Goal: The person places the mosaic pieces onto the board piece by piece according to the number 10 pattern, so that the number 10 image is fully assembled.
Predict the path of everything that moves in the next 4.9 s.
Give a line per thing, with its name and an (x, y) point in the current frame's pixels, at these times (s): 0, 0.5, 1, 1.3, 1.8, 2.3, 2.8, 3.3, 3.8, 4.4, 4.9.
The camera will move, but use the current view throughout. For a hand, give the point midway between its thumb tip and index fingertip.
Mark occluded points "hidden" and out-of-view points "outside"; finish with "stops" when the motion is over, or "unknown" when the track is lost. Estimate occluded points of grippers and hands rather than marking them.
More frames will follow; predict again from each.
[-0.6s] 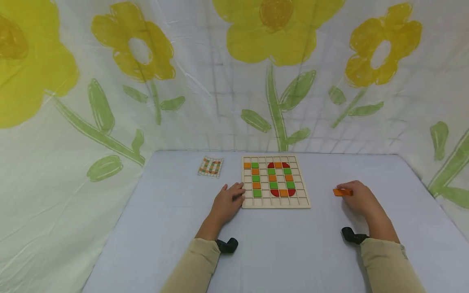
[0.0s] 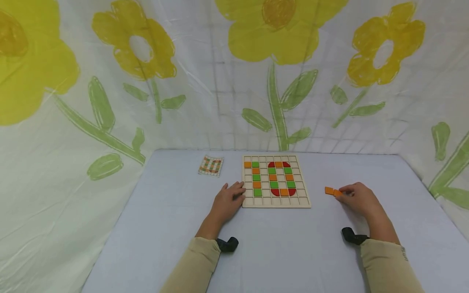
orange square mosaic tile: (338, 194) (302, 186) (270, 191) (268, 192) (267, 193) (266, 192) (266, 192) (266, 192) (266, 192) hidden hidden
orange square mosaic tile: (329, 190) (329, 190) (329, 190) (329, 190) (329, 190) (329, 190) (329, 190) (329, 190) (317, 186) (251, 190) (248, 192)
right hand: (336, 195) (300, 189) (266, 193) (264, 194) (263, 194) (270, 190) (321, 188) (328, 192) (314, 188) (249, 192) (246, 194)

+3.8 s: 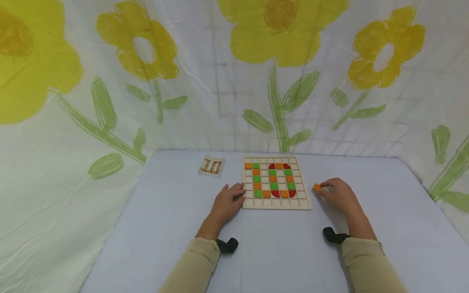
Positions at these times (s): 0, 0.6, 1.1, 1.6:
orange square mosaic tile: (317, 188) (251, 191) stops
right hand: (314, 190) (250, 193) stops

